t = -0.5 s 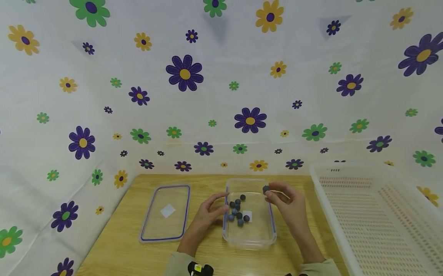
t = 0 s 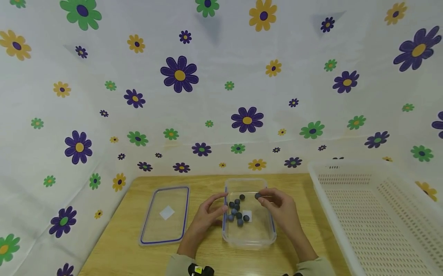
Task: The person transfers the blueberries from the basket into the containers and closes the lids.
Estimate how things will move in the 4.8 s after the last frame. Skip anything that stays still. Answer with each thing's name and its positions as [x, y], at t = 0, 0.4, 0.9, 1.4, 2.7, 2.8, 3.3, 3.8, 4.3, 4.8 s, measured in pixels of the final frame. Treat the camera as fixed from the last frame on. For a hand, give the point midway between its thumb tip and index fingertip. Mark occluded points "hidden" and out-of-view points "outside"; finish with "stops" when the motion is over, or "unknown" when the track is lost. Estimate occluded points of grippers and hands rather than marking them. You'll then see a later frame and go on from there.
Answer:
dark blueberry: [258, 196] [243, 205] stops
clear plastic lid with blue rim: [165, 215] [165, 215] [165, 215] [165, 215] [165, 215] [165, 215] [165, 215] [168, 215] [169, 215] [173, 203]
left hand: [227, 199] [228, 199] [222, 193] [212, 173] [164, 190] [160, 193] [153, 202] [153, 207] [153, 213] [155, 200]
right hand: [259, 195] [260, 194] [269, 187] [285, 168] [231, 190] [223, 193] [197, 206] [197, 209] [195, 209] [199, 196]

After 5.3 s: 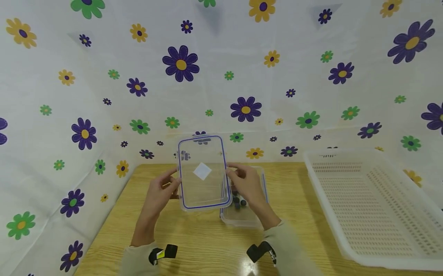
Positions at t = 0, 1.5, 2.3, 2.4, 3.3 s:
clear plastic lid with blue rim: [203, 172] [245, 191] stops
left hand: [184, 173] [228, 183] [227, 185] [227, 185] [228, 189]
right hand: [228, 167] [264, 184] [263, 185] [263, 184] [265, 189]

